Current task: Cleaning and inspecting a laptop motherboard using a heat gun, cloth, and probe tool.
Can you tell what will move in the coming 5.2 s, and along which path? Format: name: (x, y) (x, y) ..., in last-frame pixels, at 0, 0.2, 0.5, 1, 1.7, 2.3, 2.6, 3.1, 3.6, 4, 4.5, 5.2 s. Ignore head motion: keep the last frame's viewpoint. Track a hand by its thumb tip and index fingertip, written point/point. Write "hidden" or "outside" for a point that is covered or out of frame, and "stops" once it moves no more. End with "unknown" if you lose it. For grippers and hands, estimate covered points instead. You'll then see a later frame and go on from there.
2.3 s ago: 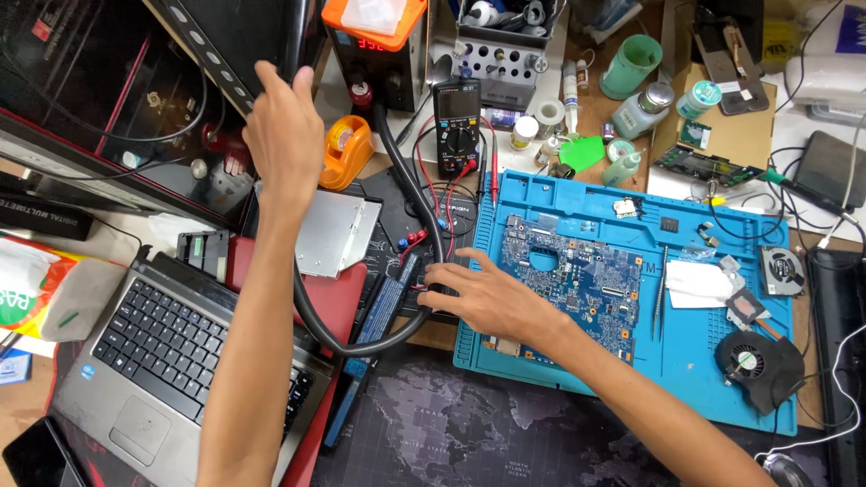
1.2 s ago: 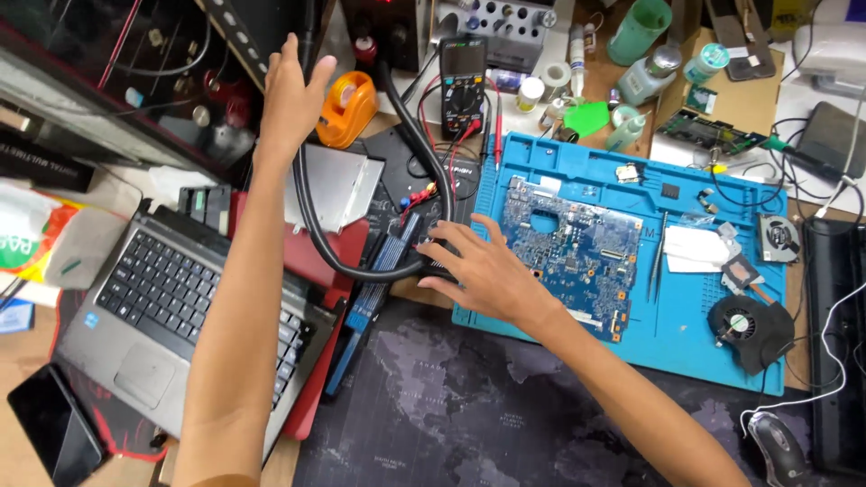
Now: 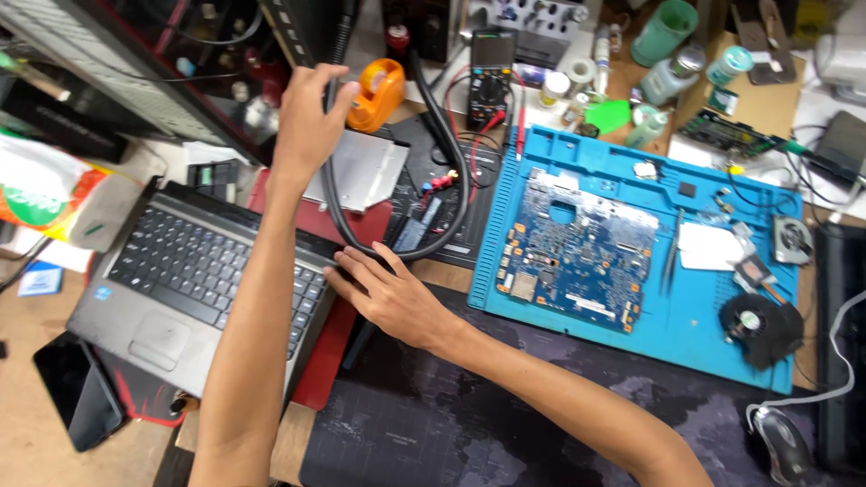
folded white tissue: (710, 248) (710, 248) (710, 248) (710, 248) (705, 246) (688, 190) (629, 186) (636, 181) (758, 216) (742, 209) (684, 192) (596, 232)
left hand: (352, 84)/(349, 71) (357, 83)/(355, 73) (406, 83)/(414, 75) (571, 187)/(586, 183) (607, 204)/(618, 201) (657, 197)/(656, 179) (604, 191)/(604, 180) (610, 189)/(607, 177) (616, 157)/(624, 168) (550, 129)/(563, 146) (519, 131)/(529, 144) (518, 131)/(530, 148)
right hand: (357, 286)/(328, 271) (395, 268)/(365, 257) (487, 227)/(473, 220) (689, 222)/(682, 211) (705, 246)/(709, 246) (685, 200)/(693, 165) (672, 194)/(665, 166) (656, 191)/(651, 166) (751, 190)/(745, 197) (739, 182)/(723, 190) (665, 186)/(659, 187) (599, 246)/(586, 231)

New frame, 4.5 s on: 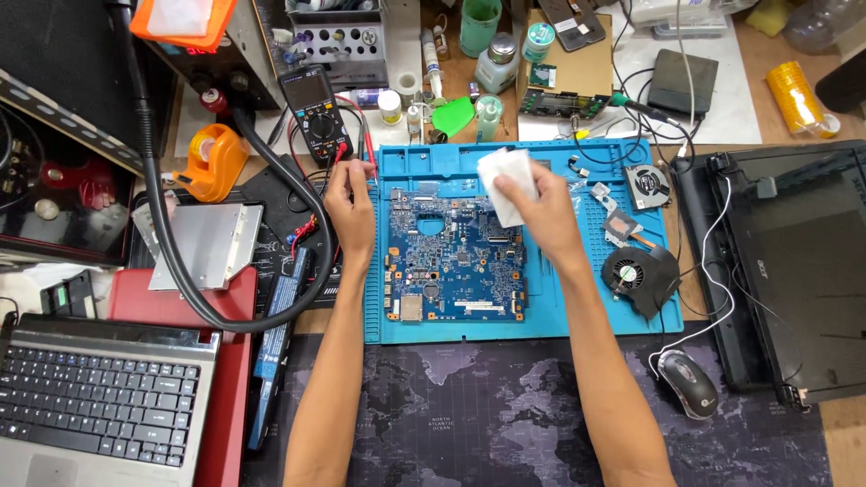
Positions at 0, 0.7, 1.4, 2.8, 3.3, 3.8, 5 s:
folded white tissue: (506, 183) (458, 235) (468, 211) (452, 235) stops
right hand: (497, 178)/(497, 179) (471, 246)/(459, 233) (493, 226)/(478, 213) (436, 264)/(455, 231) (434, 260)/(455, 230) (437, 261)/(457, 233) (443, 258)/(453, 228)

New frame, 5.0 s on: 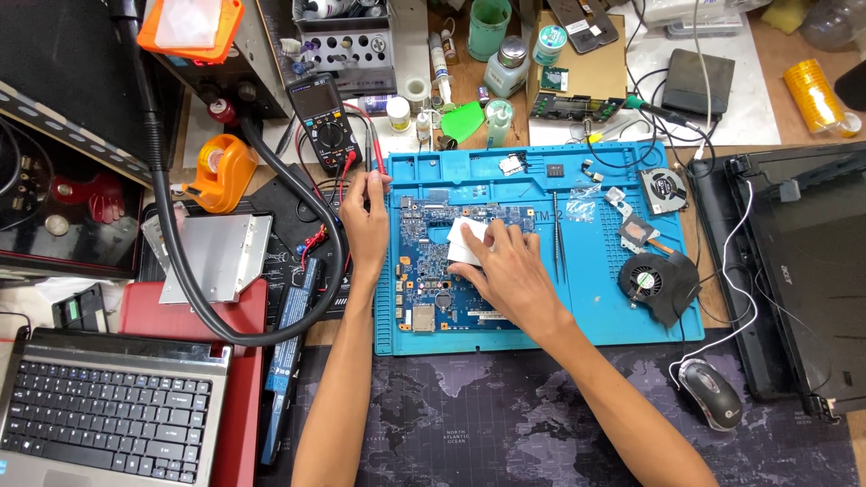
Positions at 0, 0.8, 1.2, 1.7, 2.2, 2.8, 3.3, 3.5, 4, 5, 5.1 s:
folded white tissue: (464, 239) (467, 248) (471, 246) (473, 249) (476, 246) (475, 246) (470, 249) (466, 252) (471, 245) (437, 181) (443, 185)
right hand: (453, 266)/(463, 235) (459, 269)/(467, 243) (456, 271)/(468, 239) (459, 278)/(463, 239) (457, 281)/(467, 236) (459, 277)/(469, 233) (461, 280)/(468, 237) (457, 283)/(460, 238) (467, 268)/(469, 235) (443, 194)/(434, 187) (450, 204)/(441, 196)

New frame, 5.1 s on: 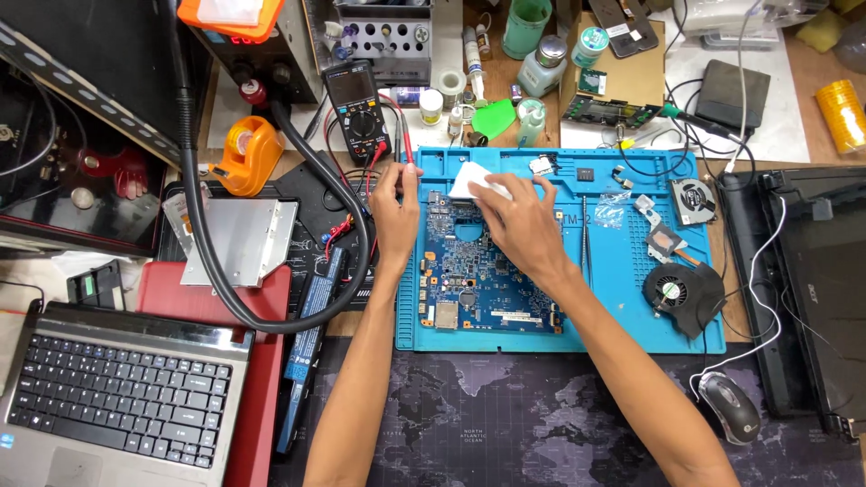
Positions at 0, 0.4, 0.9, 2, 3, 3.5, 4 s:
folded white tissue: (475, 183) (464, 184) (460, 200) (471, 193) (454, 198) (461, 196) (586, 158)
right hand: (481, 202)/(472, 193) (487, 197)/(468, 190) (465, 222)/(457, 193) (448, 229)/(462, 197) (465, 214)/(454, 205) (472, 213)/(462, 205) (599, 160)/(586, 156)

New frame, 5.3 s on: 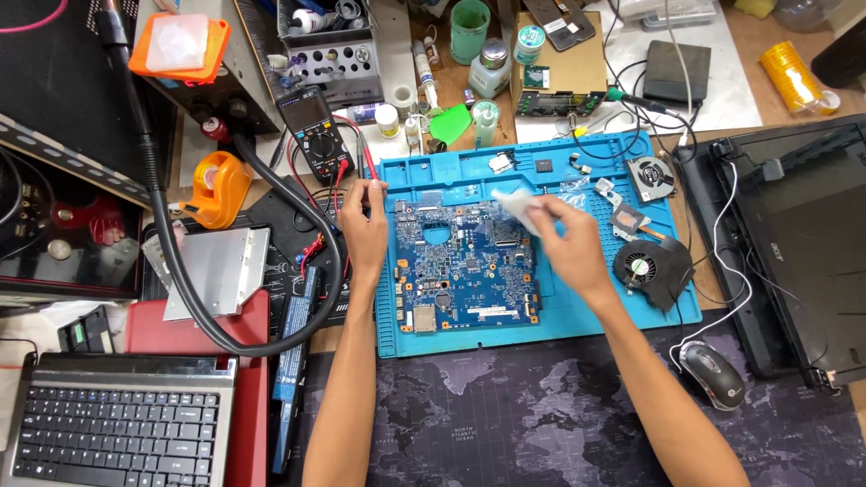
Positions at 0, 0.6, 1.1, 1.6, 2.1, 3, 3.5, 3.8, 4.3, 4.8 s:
folded white tissue: (518, 207) (508, 209) (490, 215) (453, 216) (555, 162) stops
dark metal tweezers: (539, 231) (539, 231) (539, 231) (539, 231) (539, 231) (538, 204) (426, 97) (368, 65) (333, 56) hidden
left hand: (373, 181)/(388, 189) (375, 181)/(390, 188) (453, 195)/(457, 177) (433, 227)/(419, 188) (379, 217)/(387, 203) (370, 178)/(383, 170) stops
right hand: (529, 214)/(520, 206) (514, 216)/(512, 195) (505, 222)/(497, 203) (466, 220)/(471, 184) (560, 202)/(567, 191) (524, 212)/(519, 192) (424, 112)/(432, 99) (384, 64)/(387, 55) (337, 65)/(335, 56) (326, 60)/(293, 48)

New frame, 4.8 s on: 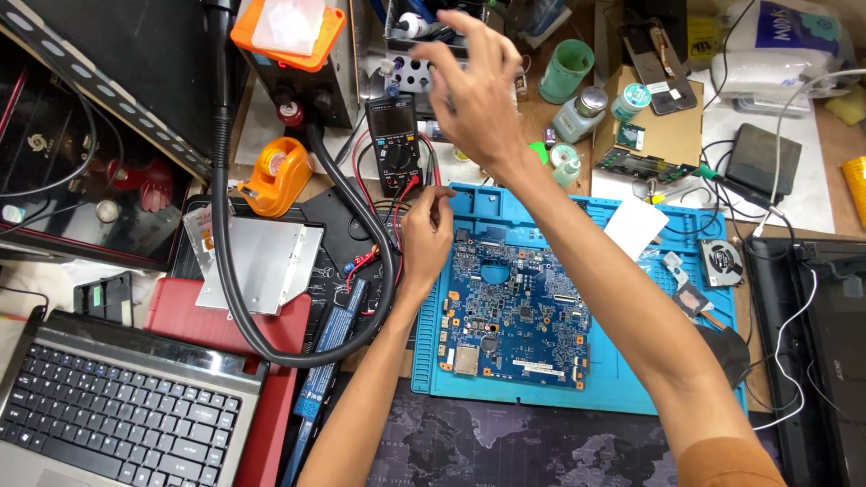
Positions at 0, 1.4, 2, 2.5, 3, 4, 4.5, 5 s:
small blue-handled brush: hidden (622, 193) (611, 196) (638, 250) (623, 306) (610, 318) (622, 304) (630, 284)
left hand: (444, 199)/(455, 197) (442, 202)/(455, 198) (439, 201)/(452, 200) (465, 246)/(472, 225) (459, 238)/(467, 227) stops
right hand: (443, 77)/(416, 59) (657, 170)/(659, 177) (636, 175)/(649, 156) (623, 280)/(629, 257) (627, 337)/(618, 307) (616, 342)/(605, 309) (626, 333)/(619, 305) (632, 313)/(628, 289)

